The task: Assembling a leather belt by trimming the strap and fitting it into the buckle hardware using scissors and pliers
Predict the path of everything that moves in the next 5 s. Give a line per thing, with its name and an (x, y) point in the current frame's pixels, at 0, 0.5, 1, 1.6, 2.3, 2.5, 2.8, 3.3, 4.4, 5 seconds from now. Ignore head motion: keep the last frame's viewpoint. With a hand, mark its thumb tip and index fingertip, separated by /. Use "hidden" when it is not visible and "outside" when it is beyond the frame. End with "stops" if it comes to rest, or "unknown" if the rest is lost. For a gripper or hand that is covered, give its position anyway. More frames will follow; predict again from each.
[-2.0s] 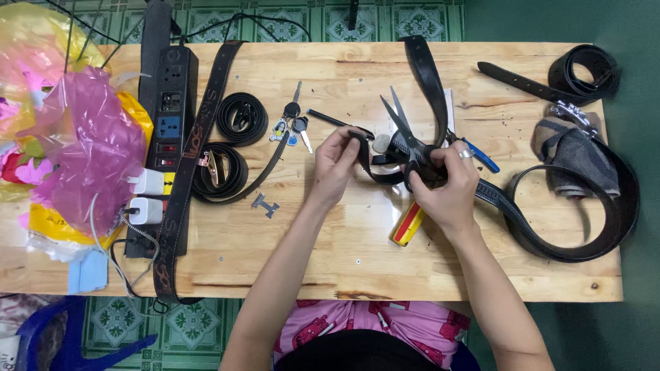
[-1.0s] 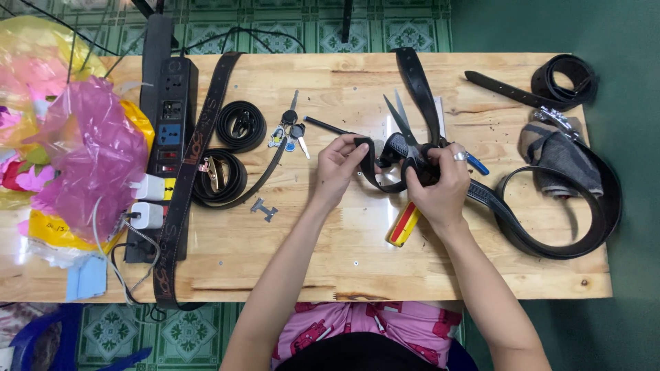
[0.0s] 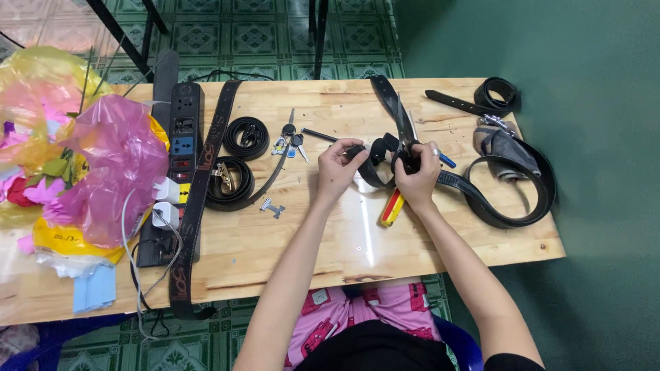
black-handled scissors: (405, 142) (404, 142) (411, 146) (445, 128) (434, 145) (435, 143) (435, 135) (454, 135) (445, 131) (438, 141)
plain black leather belt strap: (400, 122) (398, 119) (414, 117) (411, 112) (419, 111) (417, 114) (420, 116) (420, 120) (408, 114) (408, 115)
left hand: (368, 152)/(362, 141) (367, 153)/(355, 139) (373, 148)/(357, 137) (374, 151)/(376, 158) (388, 158)/(385, 133) (388, 158)/(386, 147) (391, 153)/(391, 148) (384, 154)/(394, 164) (386, 157)/(385, 156) (387, 160)/(383, 158)
right hand: (400, 159)/(412, 153) (399, 158)/(411, 153) (406, 155)/(420, 148) (449, 139)/(464, 133) (439, 154)/(447, 153) (439, 153)/(449, 151) (439, 147)/(455, 140) (450, 143)/(466, 142) (451, 141)/(457, 141) (447, 149)/(450, 144)

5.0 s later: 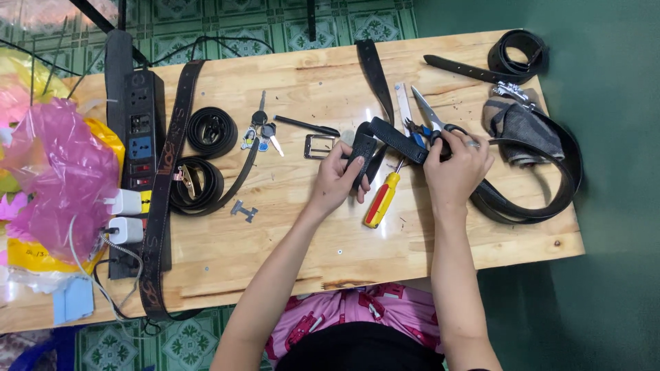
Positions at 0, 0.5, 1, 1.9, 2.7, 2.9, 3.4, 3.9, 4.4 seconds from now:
plain black leather belt strap: (387, 103) (388, 102) (388, 106) (384, 105) (361, 107) (363, 94) (377, 99) stops
left hand: (362, 159)/(359, 157) (369, 167)/(368, 169) (373, 171)/(374, 179) (370, 170)/(370, 180) (311, 184)/(311, 177) (340, 158)/(340, 156) (374, 168)/(376, 177) (367, 158)/(369, 168) (354, 152)/(364, 160)
right hand: (439, 142)/(442, 135) (411, 148)/(407, 142) (387, 160)/(381, 152) (396, 157)/(386, 150) (310, 168)/(308, 160) (319, 153)/(317, 143) (417, 114)/(416, 109) (450, 119)/(446, 113) (441, 137)/(446, 120)

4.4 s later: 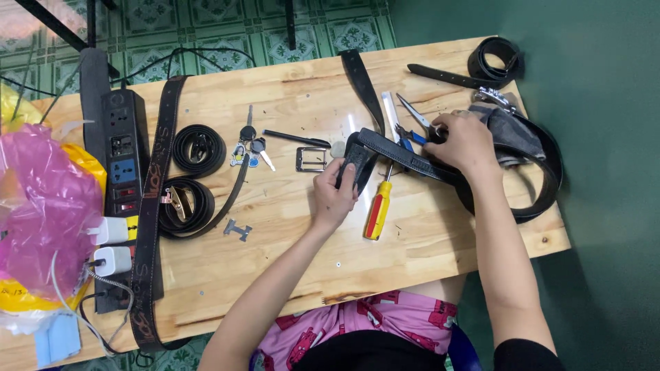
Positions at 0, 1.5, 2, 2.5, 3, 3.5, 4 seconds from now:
black-handled scissors: (425, 124) (411, 210) (461, 214) (423, 201) (398, 193) (393, 192) (393, 191)
left hand: (351, 166)/(361, 174) (350, 171)/(360, 177) (353, 173)/(362, 180) (364, 177)/(372, 183) (361, 175)/(370, 179) stops
right hand: (432, 145)/(436, 129) (403, 229)/(403, 221) (457, 219)/(489, 212) (414, 209)/(419, 223) (397, 208)/(398, 210) (391, 209)/(390, 212) (389, 209)/(390, 214)

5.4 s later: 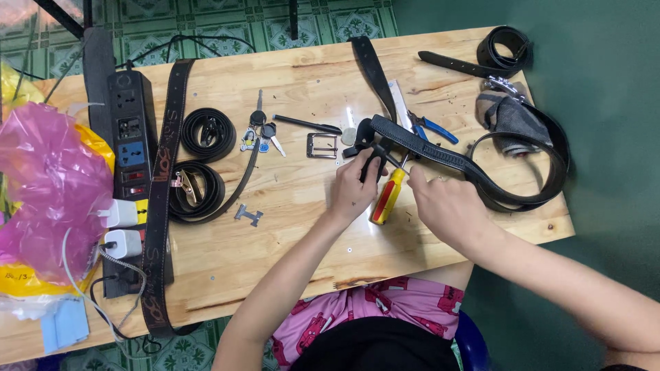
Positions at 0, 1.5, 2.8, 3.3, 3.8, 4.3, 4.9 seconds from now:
black-handled scissors: (398, 166) (401, 161) (383, 171) (384, 173) (394, 171) (398, 173) (399, 165)
left hand: (375, 159)/(381, 156) (369, 159)/(376, 153) (357, 152)/(368, 154) (367, 153)/(370, 154) (379, 154)/(385, 142) (388, 161)/(388, 144) (372, 164)/(376, 146)
right hand: (427, 191)/(423, 190) (406, 177)/(406, 186) (412, 184)/(405, 174) (405, 182)/(404, 176) (421, 188)/(415, 179) (436, 186)/(428, 181) (437, 172)/(429, 169)

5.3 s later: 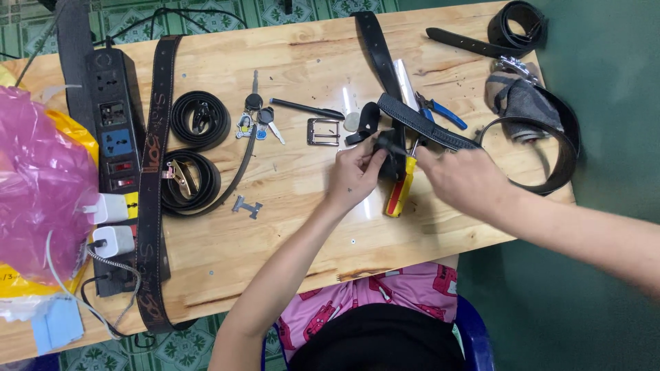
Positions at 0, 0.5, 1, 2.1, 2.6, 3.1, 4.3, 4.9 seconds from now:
black-handled scissors: (406, 154) (405, 154) (410, 159) (407, 153) (416, 157) (416, 177) (414, 156) (407, 157)
left hand: (381, 154)/(386, 137) (388, 154)/(392, 139) (387, 159)/(394, 140) (385, 151)/(388, 135) (387, 151)/(391, 135) (383, 152)/(387, 153) (372, 151)/(378, 162) (368, 149)/(374, 157)
right hand: (435, 169)/(429, 168) (438, 168)/(434, 170) (444, 170)/(436, 170) (432, 167)/(429, 168) (436, 171)/(438, 169) (447, 191)/(437, 180) (439, 161)/(438, 161) (434, 166)/(425, 158)

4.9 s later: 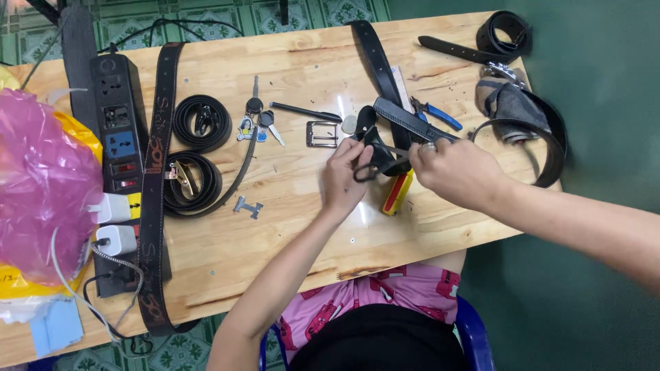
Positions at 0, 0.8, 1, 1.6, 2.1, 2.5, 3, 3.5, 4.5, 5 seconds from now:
black-handled scissors: (406, 155) (409, 160) (409, 153) (409, 154) (410, 153) (407, 152) (403, 149) (409, 143) (413, 152) (417, 145)
left hand: (368, 147)/(374, 155) (369, 149)/(375, 159) (369, 147)/(374, 156) (368, 148)/(371, 158) (373, 152)/(377, 145) (370, 152)/(373, 141) (370, 149)/(374, 137) (367, 147)/(364, 120) (375, 152)/(378, 136) (372, 149)/(376, 127)
right hand: (432, 162)/(424, 156) (433, 162)/(418, 151) (416, 164)/(424, 177) (416, 159)/(431, 168) (433, 158)/(423, 152) (418, 161)/(415, 160) (415, 159)/(414, 165) (410, 154)/(420, 176) (433, 147)/(423, 139) (415, 159)/(419, 164)

